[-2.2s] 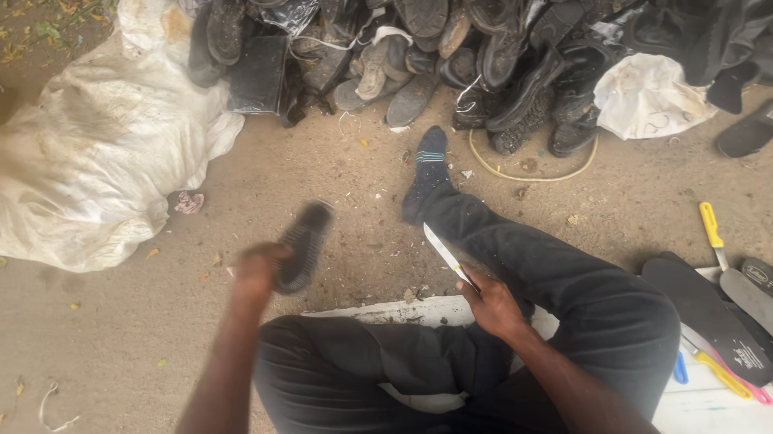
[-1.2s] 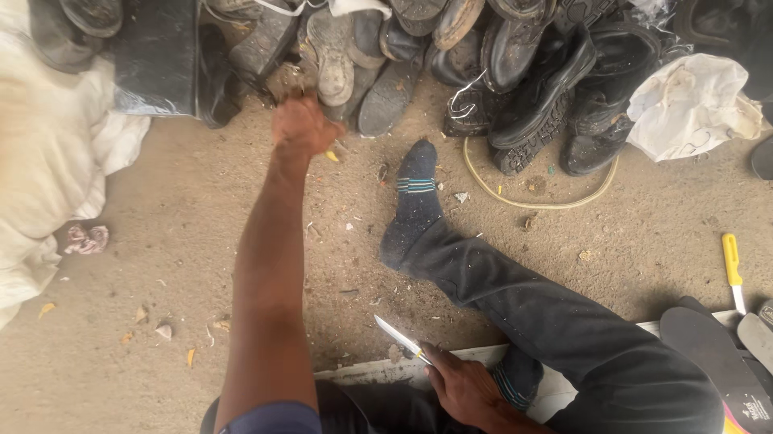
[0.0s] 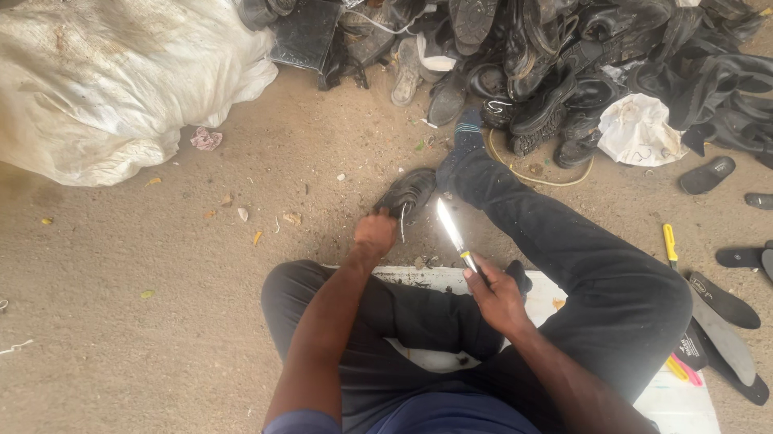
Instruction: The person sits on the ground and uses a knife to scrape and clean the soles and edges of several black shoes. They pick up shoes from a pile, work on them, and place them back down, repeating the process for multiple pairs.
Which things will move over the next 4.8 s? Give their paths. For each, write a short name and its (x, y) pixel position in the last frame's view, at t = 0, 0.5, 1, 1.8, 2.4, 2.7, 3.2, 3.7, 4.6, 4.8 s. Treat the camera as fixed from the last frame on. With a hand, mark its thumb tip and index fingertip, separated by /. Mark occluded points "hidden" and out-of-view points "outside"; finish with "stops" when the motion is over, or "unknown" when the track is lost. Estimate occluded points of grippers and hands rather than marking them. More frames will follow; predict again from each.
knife with shiny steel blade: (458, 239) (430, 233) (415, 229) (415, 230) (421, 236) (420, 238) (441, 249) (429, 241) (442, 214) (444, 210)
left hand: (392, 228)/(387, 228) (389, 224)/(387, 224) (391, 223)/(387, 218) (395, 220)/(394, 213) (396, 233)/(396, 222) (397, 235)/(399, 225) (396, 239)/(399, 232) (389, 231)/(378, 233) (383, 254)/(385, 255) (411, 243)/(390, 233)
right hand: (467, 272)/(468, 253) (444, 258)/(443, 238) (425, 246)/(427, 232) (425, 249)/(429, 238) (433, 251)/(434, 242) (435, 258)/(435, 237) (451, 263)/(449, 252) (437, 257)/(437, 244) (450, 238)/(453, 225) (448, 234)/(447, 225)

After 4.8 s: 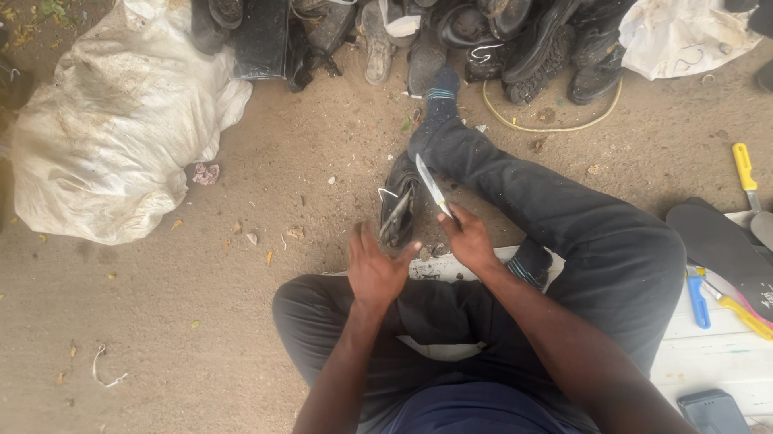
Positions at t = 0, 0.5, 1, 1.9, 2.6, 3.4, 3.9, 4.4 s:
knife with shiny steel blade: (435, 190) (424, 177) (450, 186) (429, 234) (421, 247) (450, 269) (439, 274) (439, 263)
black strap shoe with white thread: (399, 199) (399, 199) (411, 188) (407, 195) (409, 197) (432, 204) stops
dark insole with pale edge: (395, 217) (465, 162) outside hidden hidden hidden hidden hidden
left hand: (397, 241)/(374, 234) (476, 218)/(459, 197) (427, 218)/(409, 198) (403, 227)/(401, 223) (408, 232)/(407, 227) (427, 221)/(432, 221) (427, 216)/(430, 216) (425, 242)/(444, 226)
right hand: (442, 217)/(444, 205) (441, 217)/(447, 203) (454, 209)/(458, 194) (439, 247)/(444, 244) (425, 260)/(428, 261) (447, 276)/(449, 278) (433, 287)/(427, 285) (438, 277)/(434, 276)

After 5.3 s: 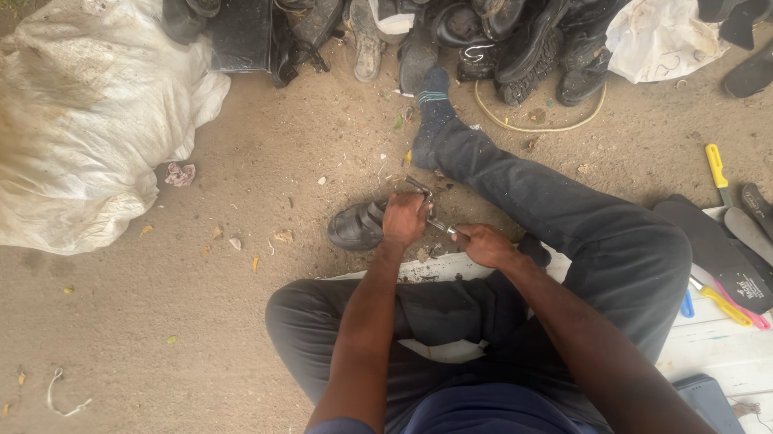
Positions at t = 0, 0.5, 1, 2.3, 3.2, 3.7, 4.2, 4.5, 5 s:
knife with shiny steel blade: (442, 227) (431, 212) (423, 232) (432, 228) (441, 254) (440, 261) (429, 276) (428, 302) (438, 301)
black strap shoe with white thread: (374, 222) (367, 223) (365, 225) (395, 228) (398, 225) (398, 223) (395, 224) (395, 221) (396, 213)
left hand: (430, 203)/(423, 203) (411, 180)/(404, 189) (404, 191)/(404, 197) (401, 201)/(392, 199) (401, 199)/(392, 197) (391, 197)/(390, 198) (383, 194)/(384, 200) (382, 196)/(385, 199) (437, 251)/(390, 211)
right hand: (453, 234)/(453, 236) (442, 221)/(442, 219) (429, 241)/(430, 243) (440, 240)/(438, 233) (452, 263)/(456, 264) (453, 277)/(457, 275) (436, 289)/(452, 295) (437, 318)/(441, 312) (443, 314)/(445, 305)

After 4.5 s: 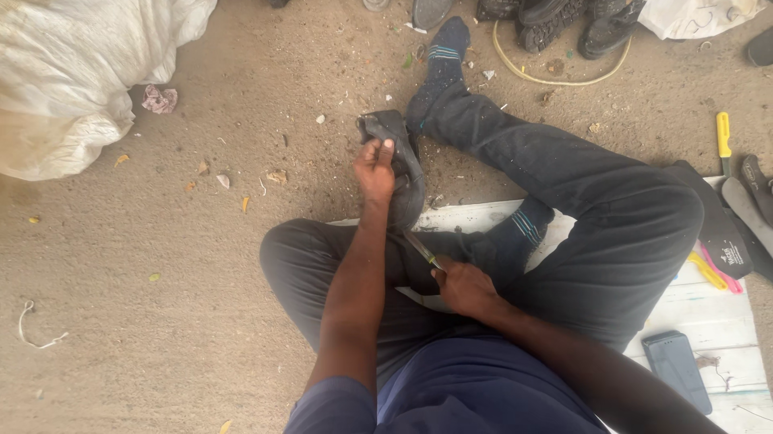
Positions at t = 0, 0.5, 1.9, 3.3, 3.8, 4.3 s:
knife with shiny steel blade: (424, 252) (435, 252) (431, 205) (423, 162) (424, 171) (433, 197)
black strap shoe with white thread: (396, 169) (398, 160) (383, 141) (352, 177) (350, 180) (339, 178)
left hand: (385, 141)/(387, 144) (436, 203)/(392, 157) (403, 154)/(376, 140) (381, 136)/(379, 133) (380, 137)/(377, 132) (375, 143)/(373, 135)
right hand: (432, 268)/(436, 263) (439, 264)/(441, 256) (430, 224)/(438, 209) (428, 168)/(423, 152) (428, 179)/(425, 170) (442, 204)/(440, 193)

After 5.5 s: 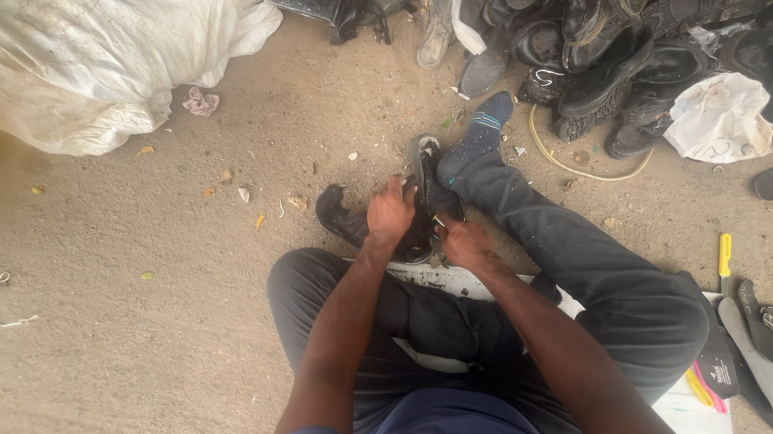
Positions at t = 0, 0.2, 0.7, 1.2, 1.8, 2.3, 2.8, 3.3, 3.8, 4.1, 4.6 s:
knife with shiny steel blade: (437, 221) (439, 225) (463, 271) (456, 242) (477, 221) (463, 229) (448, 257) (445, 254) (472, 227) (474, 223) (473, 235)
black strap shoe with white thread: (366, 225) (367, 229) (395, 257) (639, 79) hidden hidden hidden hidden hidden hidden hidden
black sole with pale heel patch: (437, 187) (437, 187) (437, 187) (437, 187) (433, 184) (220, 92) hidden hidden hidden hidden hidden
small black shoe with grey sole: (484, 68) (484, 68) (484, 68) (484, 68) (484, 68) (484, 68) (481, 71) (461, 91) (410, 187) (407, 201) (415, 189)
left hand: (416, 187)/(404, 177) (416, 193)/(407, 185) (400, 235)/(390, 226) (679, 194)/(680, 156) (429, 196)/(421, 207) (204, 135)/(201, 129) (476, 91)/(453, 73) (441, 128)/(433, 115) (400, 200)/(401, 175) (385, 198)/(383, 182) (419, 203)/(409, 189)
right hand: (438, 227)/(438, 212) (444, 236)/(443, 219) (480, 271)/(488, 276) (475, 268)/(480, 248) (484, 246)/(489, 229) (472, 257)/(477, 239) (458, 279)/(461, 264) (456, 275)/(456, 261) (475, 252)/(481, 238) (479, 249)/(485, 232) (477, 259)/(482, 239)

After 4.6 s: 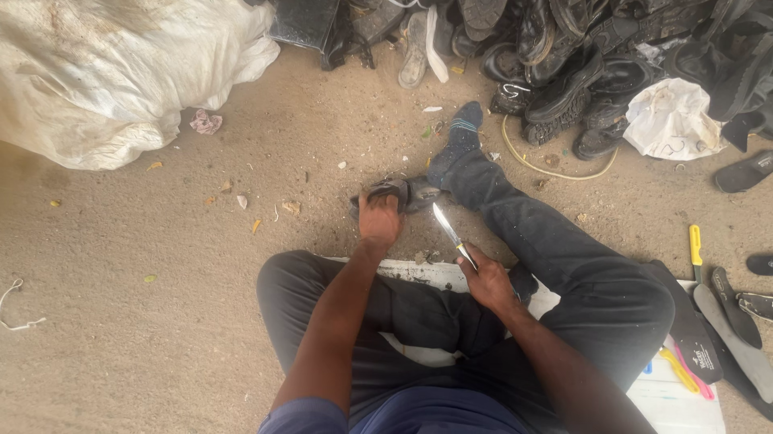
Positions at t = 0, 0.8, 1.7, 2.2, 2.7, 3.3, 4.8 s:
knife with shiny steel blade: (454, 236) (422, 238) (413, 228) (401, 236) (381, 256) (403, 253) (438, 274)
small black shoe with grey sole: (399, 195) (395, 203) (393, 201) (393, 200) (393, 200) (402, 207) (436, 217)
left hand: (404, 210)/(395, 197) (405, 222)/(395, 220) (401, 219)/(390, 220) (399, 213)/(387, 216) (391, 205)/(382, 204) (390, 234)/(387, 229) (441, 216)/(437, 216)
right hand: (459, 258)/(464, 240) (429, 255)/(433, 244) (418, 243)/(418, 239) (403, 249)/(401, 241) (381, 262)/(378, 257) (407, 267)/(403, 270) (435, 283)/(438, 279)

